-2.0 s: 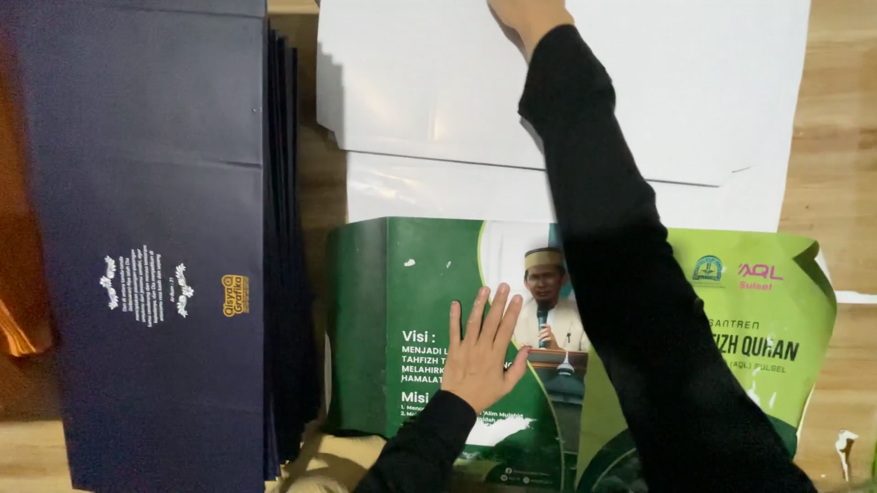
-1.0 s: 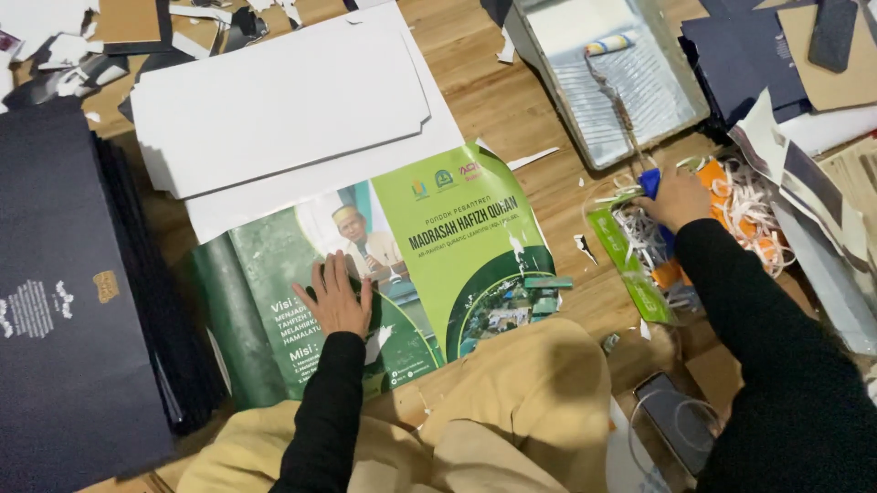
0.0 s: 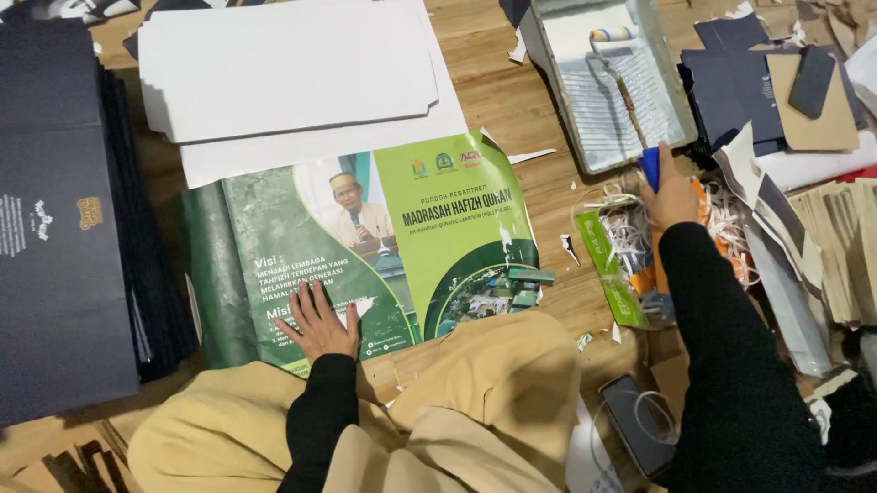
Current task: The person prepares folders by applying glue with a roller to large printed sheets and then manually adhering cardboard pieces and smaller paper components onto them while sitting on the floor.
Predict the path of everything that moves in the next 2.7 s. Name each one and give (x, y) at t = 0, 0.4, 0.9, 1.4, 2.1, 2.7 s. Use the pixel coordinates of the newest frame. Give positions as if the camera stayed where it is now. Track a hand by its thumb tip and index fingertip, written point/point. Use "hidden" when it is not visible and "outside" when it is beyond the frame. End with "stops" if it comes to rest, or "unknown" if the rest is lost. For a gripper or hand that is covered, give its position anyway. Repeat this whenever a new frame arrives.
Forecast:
paint roller with blue handle: (633, 116) (628, 107) (652, 148) (558, 141) (406, 54) (423, 35)
left hand: (351, 304)/(316, 282) (352, 303)/(316, 279) (351, 302)/(315, 279) (395, 328)/(379, 291) stops
right hand: (642, 186)/(663, 145) (654, 167)/(662, 126) (692, 217)/(695, 165) (619, 206)/(608, 148) (474, 109)/(449, 65) (494, 84)/(470, 38)

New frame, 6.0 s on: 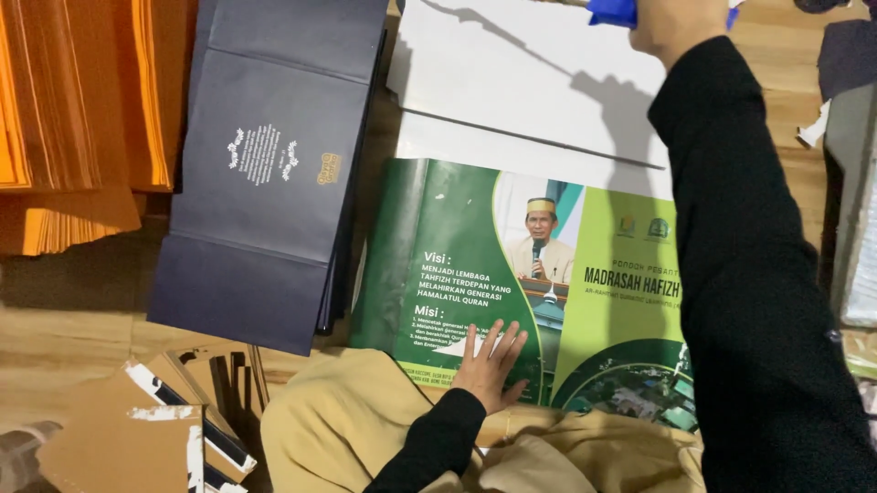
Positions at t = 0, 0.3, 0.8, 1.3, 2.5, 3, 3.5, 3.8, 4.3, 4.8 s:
paint roller with blue handle: (600, 7) (798, 102) (695, 45) hidden (588, 105) (566, 114) (817, 192) (594, 121) (841, 212) (821, 218)
right hand: (685, 38)/(693, 27) outside (788, 85)/(803, 76) unknown

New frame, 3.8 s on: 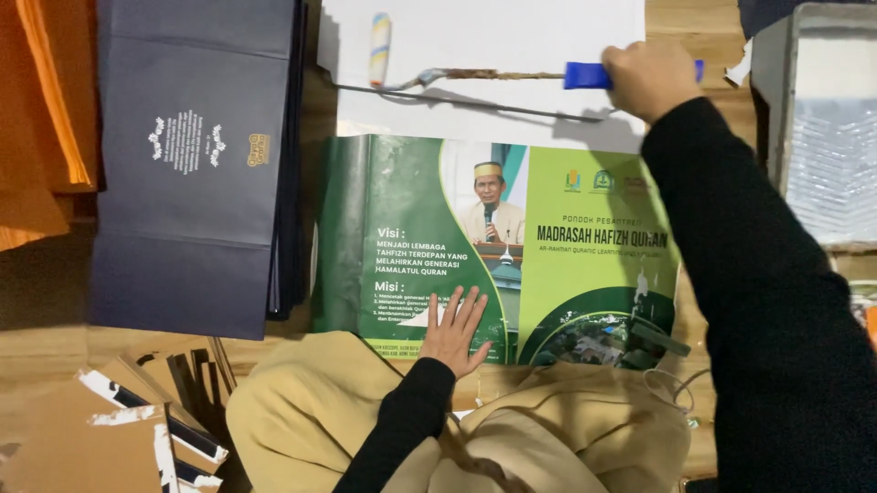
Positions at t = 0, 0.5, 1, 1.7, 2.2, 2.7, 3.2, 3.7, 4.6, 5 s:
paint roller with blue handle: (528, 75) (771, 143) (751, 150) (755, 128) (707, 51) (706, 49) (767, 129) (685, 106) (507, 71) (467, 78)
right hand: (624, 79)/(631, 78) outside (864, 187)/outside (854, 178)/(874, 178) (771, 113)/(802, 103) (774, 115)/(800, 105) outside (788, 134)/(799, 129) (602, 58)/(607, 66) (560, 75)/(561, 82)

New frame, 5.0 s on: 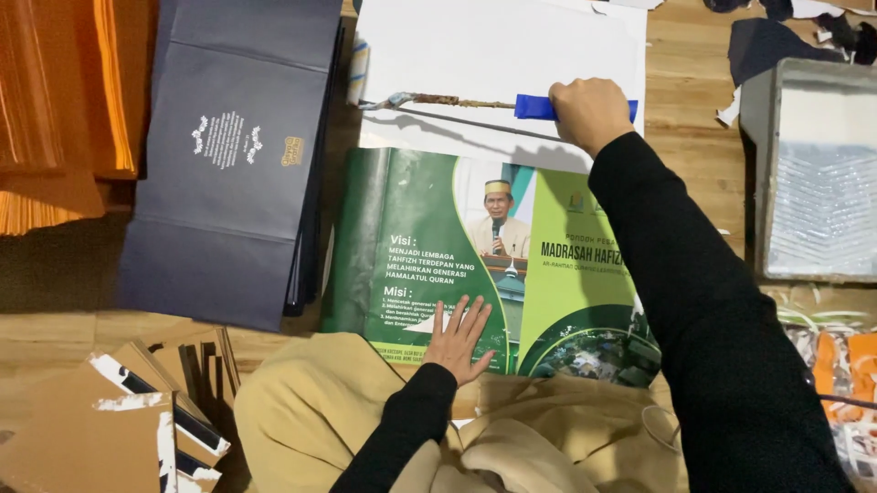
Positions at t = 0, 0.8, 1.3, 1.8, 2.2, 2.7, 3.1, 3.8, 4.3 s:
paint roller with blue handle: (486, 104) (757, 206) (742, 196) outside outside (743, 171) (536, 90) (779, 193) (863, 263)
left hand: (496, 353)/(489, 306) (495, 353)/(492, 309) (494, 352)/(491, 307) (496, 351)/(495, 307) (496, 347)/(495, 303) (499, 351)/(495, 305) (499, 351)/(493, 304) (503, 349)/(495, 302) (489, 317)/(482, 275)
right hand: (572, 107)/(573, 113) (865, 249)/outside (839, 246)/(856, 242) outside outside (860, 202)/(876, 206) (622, 87)/(634, 91) (873, 245)/outside (874, 334)/outside

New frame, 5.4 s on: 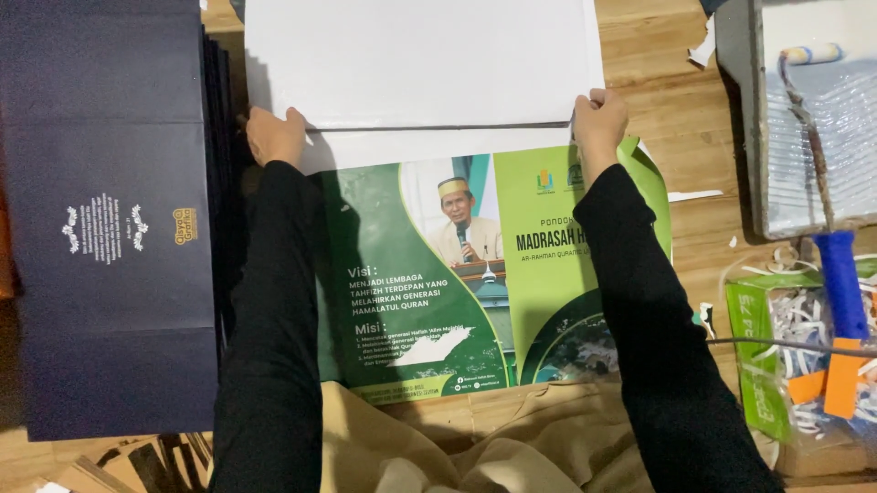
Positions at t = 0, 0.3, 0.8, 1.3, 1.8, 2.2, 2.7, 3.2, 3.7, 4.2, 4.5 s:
white paper sheet with notched corners: (418, 58) (414, 56) (416, 65) (421, 67) (473, 259) (485, 274) (474, 298) (472, 292) (477, 306) (474, 278) (471, 268)
left hand: (290, 111)/(259, 112) (378, 126)/(356, 88) (395, 116)/(402, 120) (409, 130)/(412, 134) (491, 326)/(494, 319) (351, 316)/(326, 303) (337, 344)/(317, 333) (330, 278)/(306, 283) (342, 270)/(323, 245) (332, 261)/(309, 220) (368, 243)/(368, 209)
right hand: (577, 102)/(588, 96) (579, 111)/(594, 112) (572, 105)/(595, 93) (570, 133)/(597, 116) (620, 290)/(648, 271) (624, 300)/(653, 286) (609, 322)/(632, 301) (614, 330)/(631, 313) (635, 270)/(644, 274) (617, 205)/(627, 194) (605, 211)/(615, 200)

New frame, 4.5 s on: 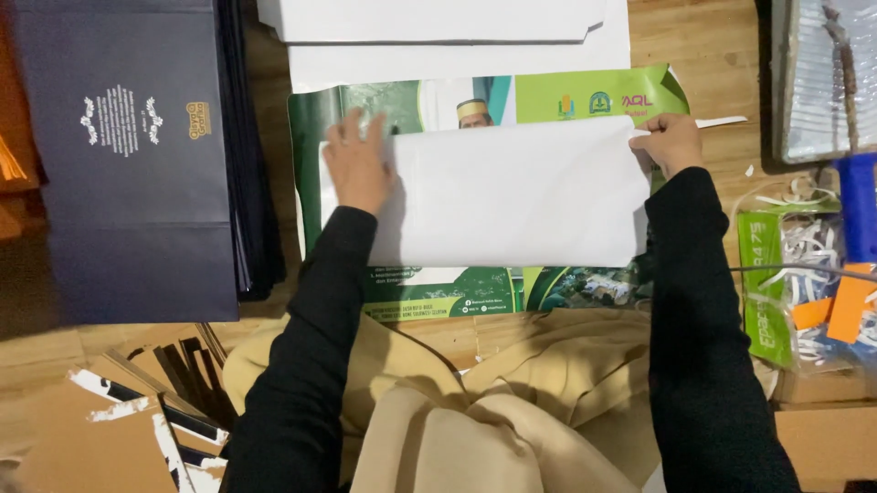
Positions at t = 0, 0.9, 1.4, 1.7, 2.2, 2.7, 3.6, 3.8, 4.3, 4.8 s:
white paper sheet with notched corners: (486, 194) (486, 203) (478, 189) (477, 172) (477, 170) (479, 167) (483, 162) (482, 167) (480, 181) (473, 174)
left hand: (381, 166)/(381, 128) (423, 158)/(424, 125) (400, 113)/(414, 104) (414, 182)/(426, 162) (372, 175)/(381, 136) (368, 163)/(371, 123) (382, 232)/(373, 164) (377, 236)/(374, 182) (364, 233)/(371, 216) (372, 265)/(368, 242)
right hand: (630, 141)/(641, 129) (525, 160)/(536, 141) (533, 129)/(533, 123) (530, 100)/(532, 104) (518, 112)/(504, 97) (385, 100)/(381, 95) (615, 218)/(634, 222) (612, 225)/(631, 229) (624, 247)/(620, 233) (624, 252)/(616, 228)

